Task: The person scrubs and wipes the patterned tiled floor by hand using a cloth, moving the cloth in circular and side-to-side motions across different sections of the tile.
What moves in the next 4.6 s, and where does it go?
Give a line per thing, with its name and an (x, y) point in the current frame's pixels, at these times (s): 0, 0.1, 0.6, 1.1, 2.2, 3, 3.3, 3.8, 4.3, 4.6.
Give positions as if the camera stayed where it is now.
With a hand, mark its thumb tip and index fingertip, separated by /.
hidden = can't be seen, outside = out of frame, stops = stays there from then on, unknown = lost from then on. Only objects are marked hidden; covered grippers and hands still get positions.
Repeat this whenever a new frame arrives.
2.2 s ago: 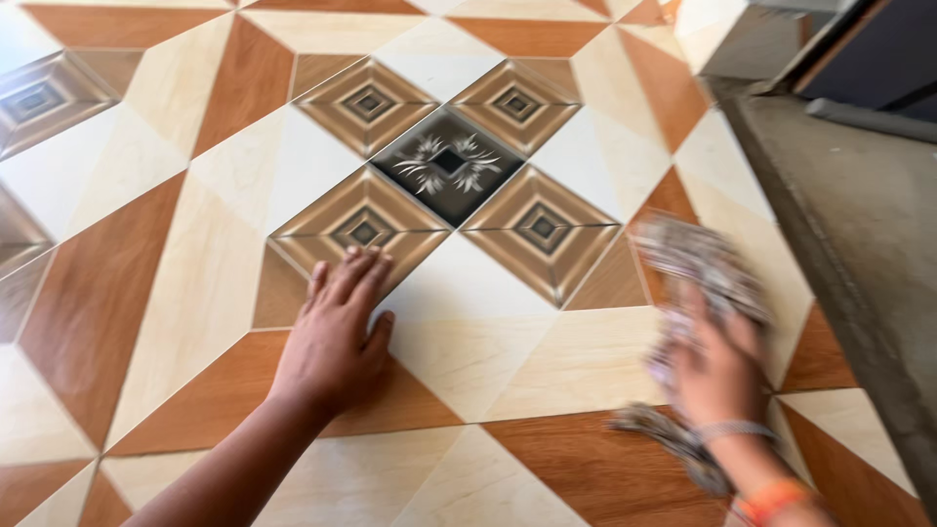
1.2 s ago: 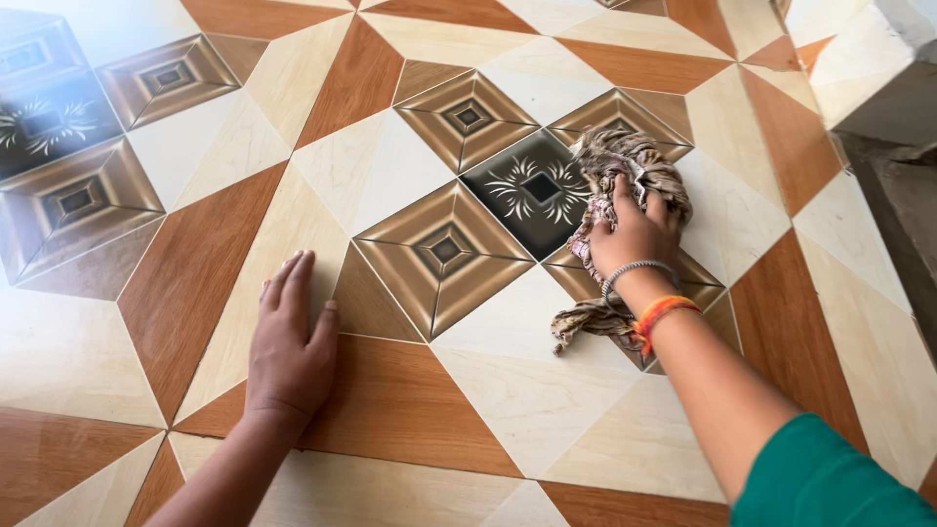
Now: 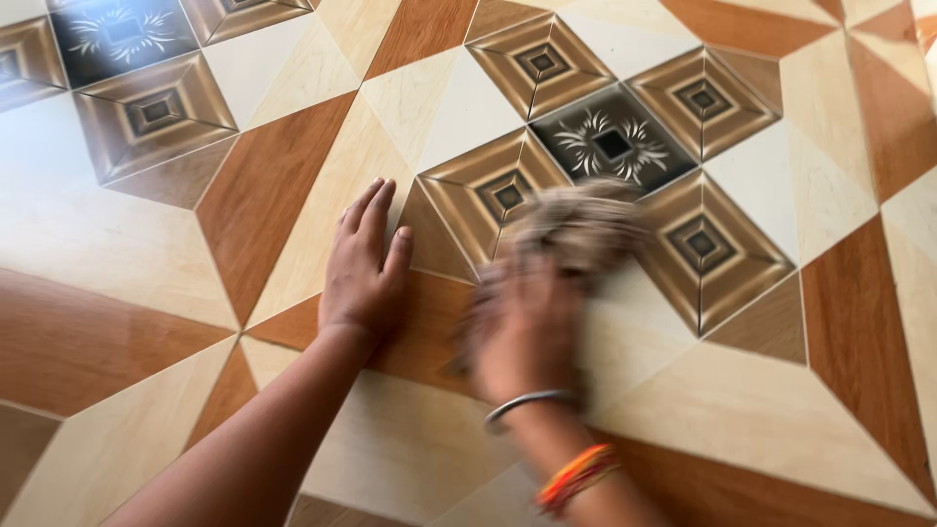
crumpled brown patterned cloth: (564, 256) (455, 259) (581, 199) (428, 231) (435, 226) (384, 199) (622, 213) (413, 225) (653, 176) (565, 143)
left hand: (405, 232)/(388, 183) (408, 228)/(390, 182) (385, 224)/(370, 179) (399, 219)/(387, 175) (373, 229)/(360, 179) (378, 235)/(349, 185) (377, 230)/(362, 185) (373, 221)/(359, 178) (235, 214)/(208, 160) (234, 227)/(195, 171)
right hand: (496, 306)/(511, 239) (427, 344)/(435, 285) (554, 237)/(579, 179) (380, 316)/(395, 247) (431, 279)/(420, 225) (393, 278)/(382, 229) (604, 267)/(607, 207) (383, 318)/(376, 253) (623, 204)/(643, 160) (501, 160)/(534, 101)

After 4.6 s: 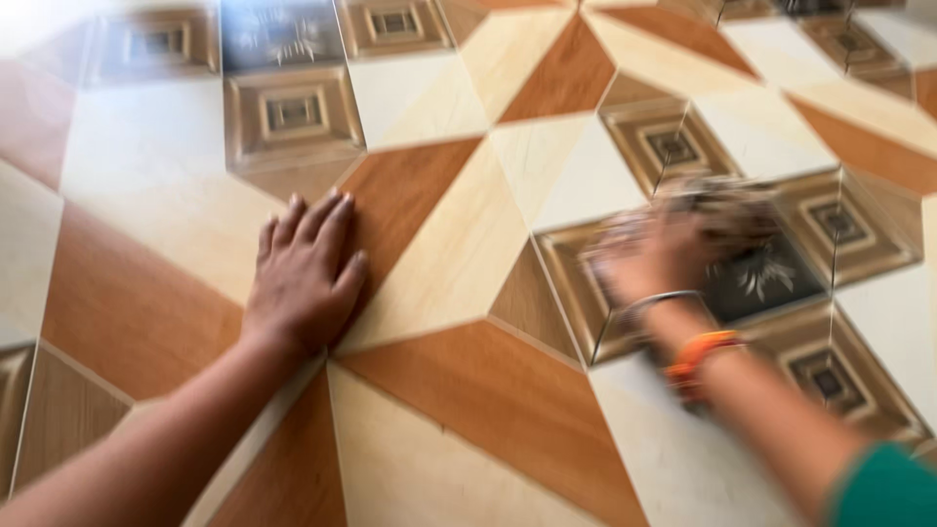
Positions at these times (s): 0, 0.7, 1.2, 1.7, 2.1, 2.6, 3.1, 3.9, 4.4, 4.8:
crumpled brown patterned cloth: (691, 234) (633, 170) (362, 204) (626, 201) (450, 237) (538, 221) (489, 208) (746, 255) (345, 255) (567, 231)
left hand: (360, 256)/(337, 196) (337, 262)/(312, 205) (330, 260)/(308, 203) (330, 261)/(302, 204) (338, 262)/(312, 203) (345, 262)/(321, 201) (339, 267)/(313, 214) (322, 256)/(306, 211) (314, 249)/(305, 212) (317, 250)/(297, 203)
right hand: (617, 237)/(665, 187) (613, 194)/(629, 163) (332, 260)/(330, 215) (606, 243)/(618, 196) (405, 304)/(410, 250) (525, 254)/(528, 210) (435, 247)/(453, 206) (704, 284)/(743, 246) (328, 337)/(335, 270) (553, 267)/(563, 222)

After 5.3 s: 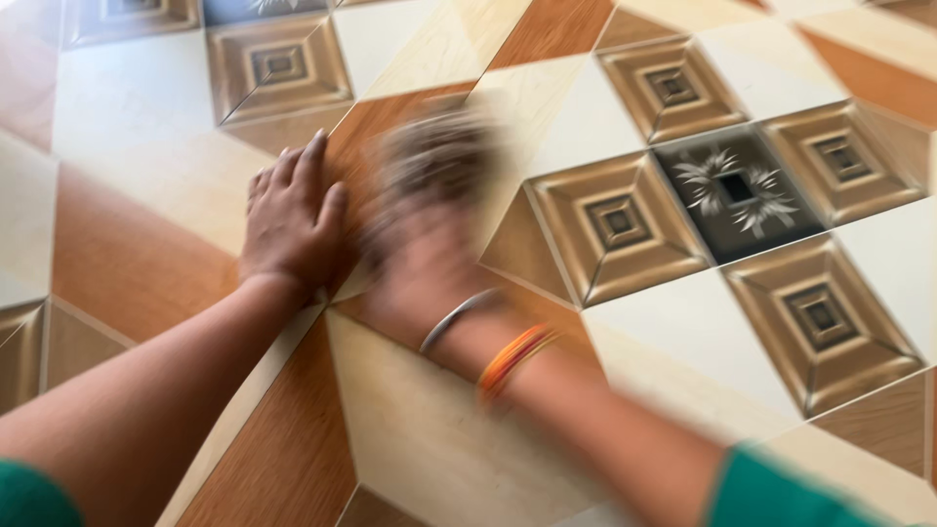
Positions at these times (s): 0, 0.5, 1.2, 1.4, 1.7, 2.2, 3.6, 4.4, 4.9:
crumpled brown patterned cloth: (429, 183) (545, 182) (394, 201) (401, 215) (643, 229) (293, 145) (361, 168) (391, 223) (667, 215)
left hand: (338, 190)/(315, 136) (337, 191)/(310, 131) (351, 184)/(349, 130) (357, 177)/(354, 137) (334, 161)/(330, 100) (259, 143)/(263, 100) (283, 181)/(262, 117) (329, 195)/(328, 150) (340, 208)/(331, 163)
right hand: (376, 264)/(380, 208) (543, 225)/(549, 171) (352, 298)/(363, 220) (375, 307)/(377, 241) (613, 266)/(640, 218) (260, 231)/(273, 166) (363, 210)/(377, 172) (342, 302)/(350, 235) (640, 254)/(669, 207)

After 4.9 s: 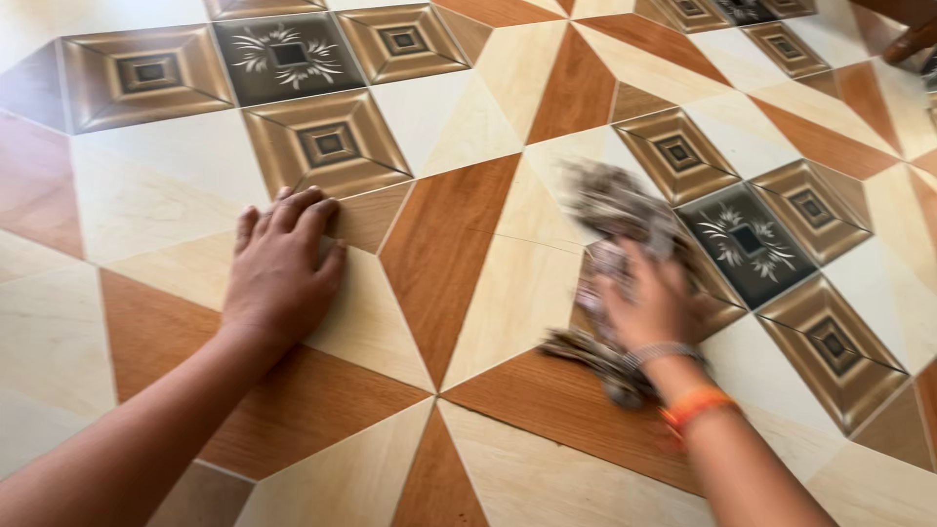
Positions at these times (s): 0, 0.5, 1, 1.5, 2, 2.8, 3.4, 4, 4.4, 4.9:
crumpled brown patterned cloth: (622, 249) (384, 237) (623, 256) (382, 262) (587, 266) (400, 215) (331, 155) (623, 188) (603, 238) (777, 290)
left hand: (340, 242)/(328, 197) (321, 237)/(316, 192) (309, 237)/(305, 199) (294, 232)/(298, 194) (295, 237)/(290, 191) (304, 230)/(296, 175) (320, 224)/(295, 158) (324, 215)/(300, 148) (484, 212)/(485, 146) (615, 229)/(617, 175)
right hand: (602, 282)/(623, 242) (345, 299)/(347, 242) (605, 288)/(626, 252) (307, 334)/(321, 274) (566, 300)/(587, 266) (403, 266)/(412, 222) (313, 223)/(307, 160) (611, 223)/(620, 179) (542, 296)/(581, 233) (756, 315)/(782, 281)

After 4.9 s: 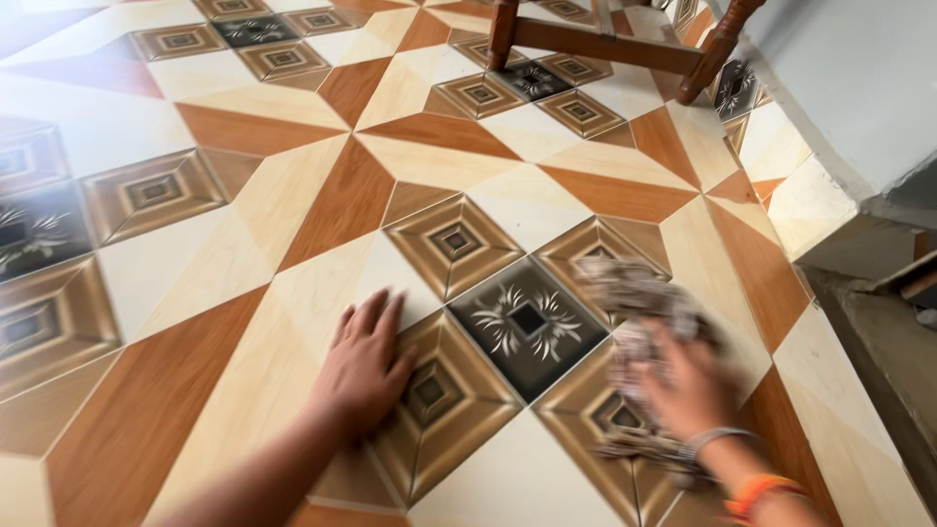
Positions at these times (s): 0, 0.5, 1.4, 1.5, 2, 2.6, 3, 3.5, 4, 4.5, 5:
crumpled brown patterned cloth: (644, 334) (495, 272) (597, 276) (492, 285) (577, 354) (837, 360) (580, 317) (779, 449) (393, 406) (563, 384) (313, 460)
left hand: (419, 348)/(406, 289) (402, 342)/(391, 285) (396, 324)/(383, 270) (392, 324)/(381, 272) (447, 354)/(441, 304) (582, 356)/(565, 298) (564, 345)/(543, 292) (393, 424)/(382, 358) (289, 466)/(296, 405) (275, 491)/(285, 422) (268, 494)/(261, 423)
right hand: (635, 368)/(646, 321) (444, 306)/(454, 287) (538, 307)/(558, 276) (444, 324)/(463, 304) (581, 415)/(576, 352) (788, 379)/(829, 359) (537, 390)/(554, 334) (733, 513)/(753, 461) (332, 517)/(326, 432) (533, 452)/(546, 391) outside/(275, 484)

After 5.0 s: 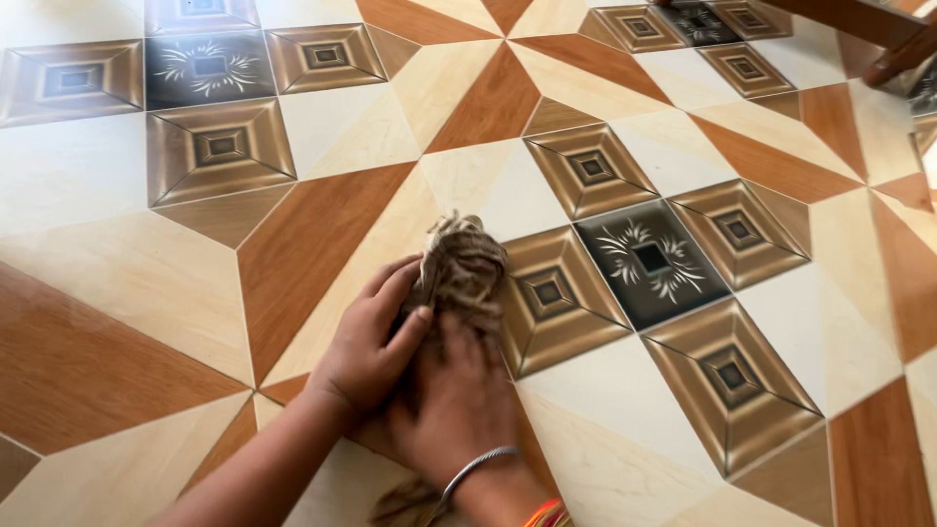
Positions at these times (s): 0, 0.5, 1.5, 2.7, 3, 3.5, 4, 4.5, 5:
crumpled brown patterned cloth: (461, 300) (682, 257) (571, 278) (611, 371) (830, 477) outside outside outside outside
left hand: (429, 311)/(429, 258) (310, 271)/(288, 215) (308, 283)/(293, 235) (550, 378)/(555, 329) (696, 437)/(717, 382) (747, 453)/(768, 395) (772, 489)/(778, 435) outside outside
right hand: (399, 384)/(430, 308) (616, 269)/(675, 241) (499, 326)/(532, 289) (541, 434)/(569, 364) (781, 511)/(832, 489) outside outside outside outside

